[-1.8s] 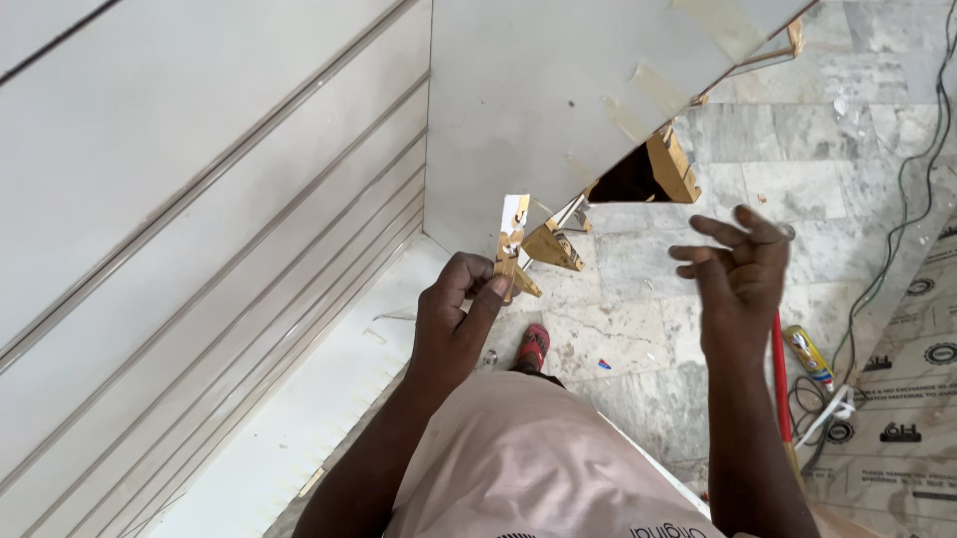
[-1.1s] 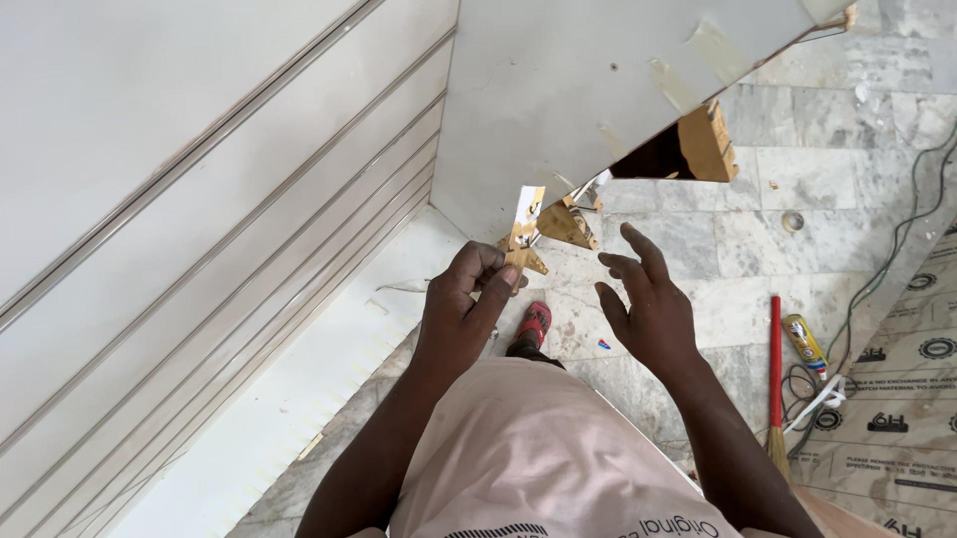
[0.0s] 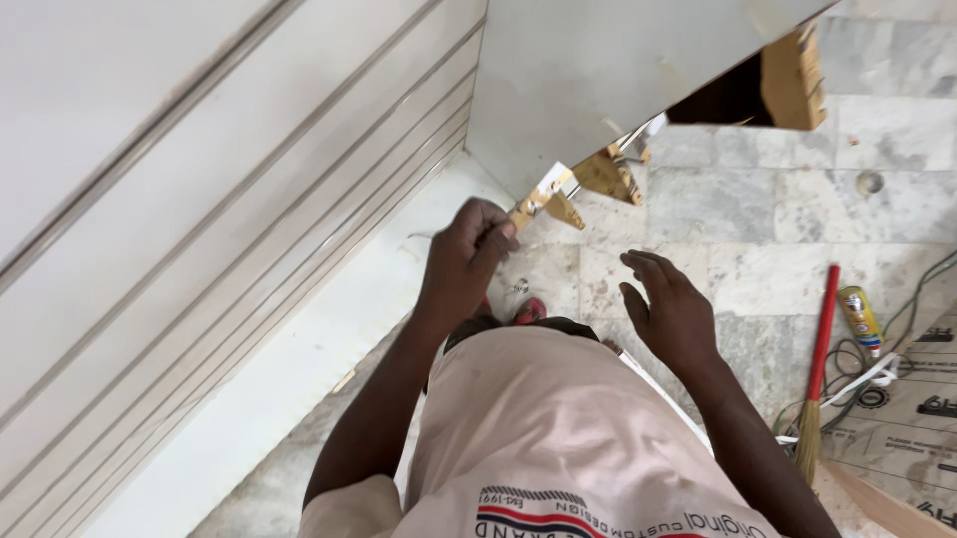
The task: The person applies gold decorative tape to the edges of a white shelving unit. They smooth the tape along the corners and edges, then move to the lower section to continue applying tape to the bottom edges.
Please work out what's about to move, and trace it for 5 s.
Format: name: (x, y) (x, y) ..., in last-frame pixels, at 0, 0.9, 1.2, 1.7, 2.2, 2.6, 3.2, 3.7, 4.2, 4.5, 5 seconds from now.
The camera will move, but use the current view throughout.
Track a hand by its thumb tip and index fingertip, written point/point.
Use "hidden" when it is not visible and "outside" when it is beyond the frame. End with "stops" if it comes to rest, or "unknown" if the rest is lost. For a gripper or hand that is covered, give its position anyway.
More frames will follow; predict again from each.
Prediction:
gold strip with white paste: (540, 196) (572, 164) (488, 115) (536, 156) (553, 169) (573, 165) (579, 153) (587, 163) (585, 163) (584, 175) (590, 181)
left hand: (508, 230)/(504, 230) (544, 175)/(539, 167) (462, 118)/(459, 117) (508, 161)/(507, 162) (525, 176)/(525, 179) (548, 173)/(547, 175) (551, 166)/(552, 169) (557, 172)/(556, 175) (560, 177)/(564, 173) (565, 189)/(567, 182) (567, 195)/(570, 186)
right hand: (622, 287)/(626, 259) (591, 261)/(605, 226) (608, 190)/(652, 159) (654, 148)/(717, 132) (665, 147)/(735, 138) (654, 155)/(722, 145) (664, 151)/(730, 145) (649, 145)/(708, 136) (594, 184)/(615, 156) (587, 187)/(609, 156) (599, 201)/(606, 180)

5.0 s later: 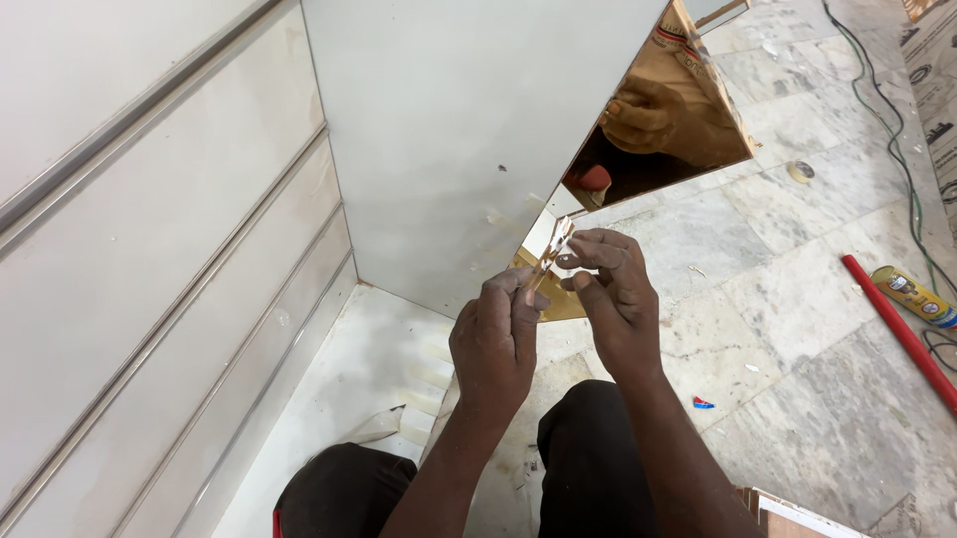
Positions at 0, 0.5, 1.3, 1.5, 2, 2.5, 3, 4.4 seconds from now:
gold strip with white paste: (550, 256) (529, 246) (557, 267) (564, 270) (572, 268) (570, 270) (570, 266) (556, 264)
left hand: (529, 291)/(526, 277) (501, 278)/(509, 267) (538, 291)/(534, 291) (544, 292)/(541, 292) (550, 291)/(549, 291) (546, 291)/(545, 292) (545, 289)/(544, 289) (530, 285)/(532, 286)
right hand: (577, 278)/(572, 243) (705, 250)/(742, 201) (721, 204)/(728, 162) (719, 200)/(726, 158) (720, 199)/(720, 152) (719, 198)/(725, 151) (726, 208)/(748, 165) (730, 210)/(745, 166)

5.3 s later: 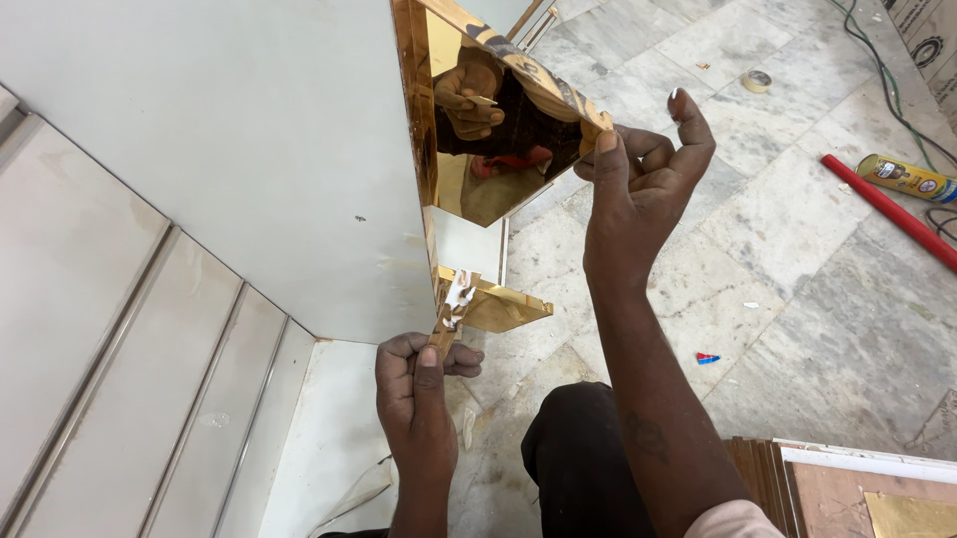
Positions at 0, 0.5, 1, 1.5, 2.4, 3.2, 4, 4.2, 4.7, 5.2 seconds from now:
gold strip with white paste: (453, 311) (464, 313) (472, 311) (492, 300) (470, 298) (454, 313) (469, 309) stops
left hand: (426, 348)/(434, 341) (438, 347)/(445, 340) (456, 347)/(462, 338) (484, 339)/(486, 331) (458, 346)/(465, 338) (443, 363)/(451, 352) (455, 357)/(465, 349) stops
right hand: (612, 135)/(677, 99) (643, 162)/(662, 111) (634, 191)/(619, 138) (633, 206)/(629, 136) (508, 221)/(545, 158) (511, 202)/(554, 147) (523, 204)/(560, 154) (519, 206)/(561, 162) (514, 220)/(562, 162) (553, 183)/(600, 139)

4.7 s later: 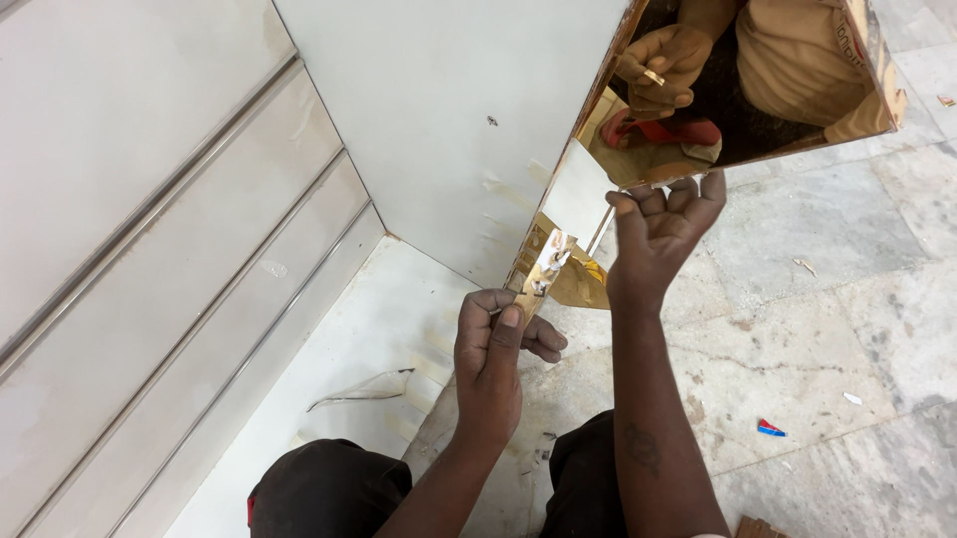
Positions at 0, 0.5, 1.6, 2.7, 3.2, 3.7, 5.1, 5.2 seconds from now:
gold strip with white paste: (544, 271) (545, 273) (534, 265) (445, 237) (450, 236) (467, 241) stops
left hand: (510, 309)/(522, 304) (509, 313)/(524, 309) (502, 304)/(513, 302) (409, 288)/(426, 283) (412, 287)/(432, 283) (428, 289)/(444, 285) stops
right hand: (627, 201)/(713, 160) (693, 177)/(772, 151) (680, 189)/(786, 165) (656, 170)/(619, 95) (701, 168)/(617, 113) (534, 293)/(510, 202) (688, 138)/(603, 63) (696, 137)/(606, 67)

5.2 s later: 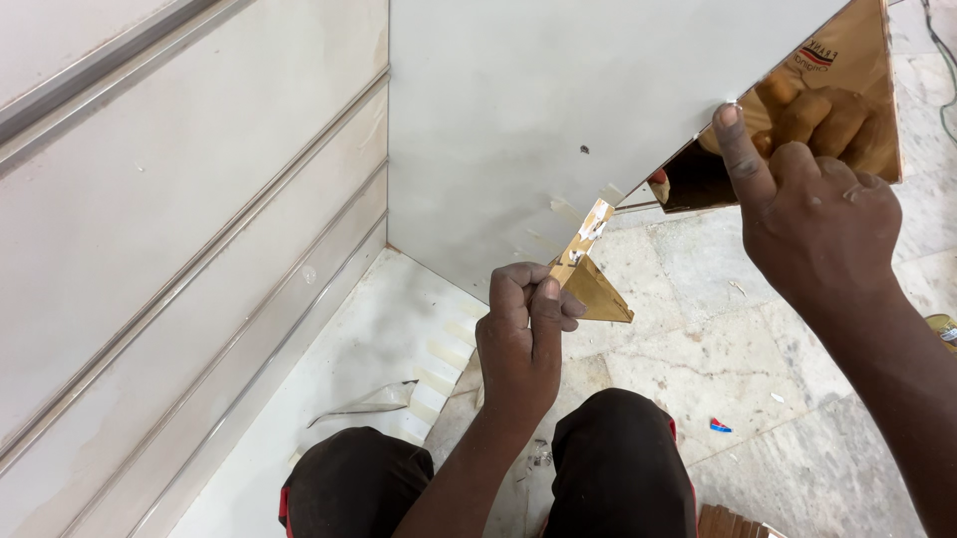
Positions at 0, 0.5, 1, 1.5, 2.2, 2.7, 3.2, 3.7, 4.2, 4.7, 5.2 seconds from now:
gold strip with white paste: (583, 241) (586, 242) (584, 242) (578, 240) (579, 239) (579, 239) (575, 238) (525, 220) (527, 228) (527, 231) (545, 237)
left hand: (551, 281)/(551, 282) (552, 281)/(552, 283) (551, 281)/(551, 283) (545, 280)/(548, 280) (542, 280)/(546, 280) (543, 279)/(546, 280) (542, 279)/(544, 280) (494, 267)/(498, 262) (496, 276)/(497, 266) (496, 279)/(498, 270) (510, 282)/(514, 276)
right hand: (771, 167)/(722, 106) (733, 182)/(716, 140) (721, 171)/(686, 140) (706, 202)/(671, 166) (687, 233)/(665, 176) (684, 214)/(659, 170) (673, 225)/(661, 181) (627, 240)/(604, 187) (647, 209)/(669, 164) (671, 186)/(718, 139) (696, 177)/(746, 128)

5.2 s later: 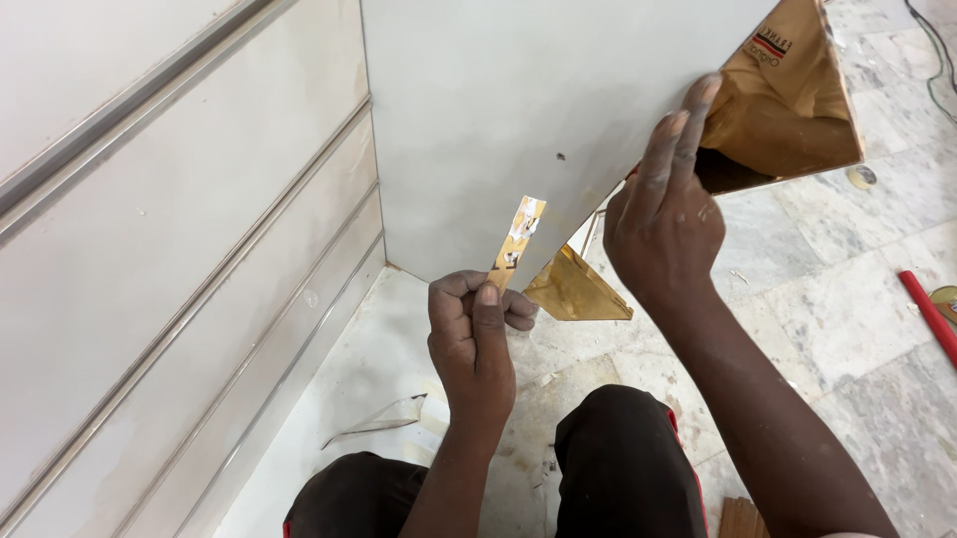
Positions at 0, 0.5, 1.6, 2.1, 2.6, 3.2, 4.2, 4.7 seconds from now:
gold strip with white paste: (517, 242) (539, 242) (550, 246) (541, 245) (487, 231) (485, 234) (493, 228) (495, 232)
left hand: (487, 288)/(491, 282) (505, 286)/(512, 276) (525, 288)/(529, 269) (514, 287)/(521, 269) (459, 276)/(474, 260) (459, 281)/(469, 257) (468, 277)/(472, 255) (471, 280)/(474, 261)
right hand: (659, 170)/(692, 121) (609, 279)/(630, 208) (574, 291)/(559, 255) (594, 292)/(589, 254) (616, 293)/(623, 228) (585, 330)/(583, 273) (479, 296)/(474, 303) (469, 297)/(467, 302)

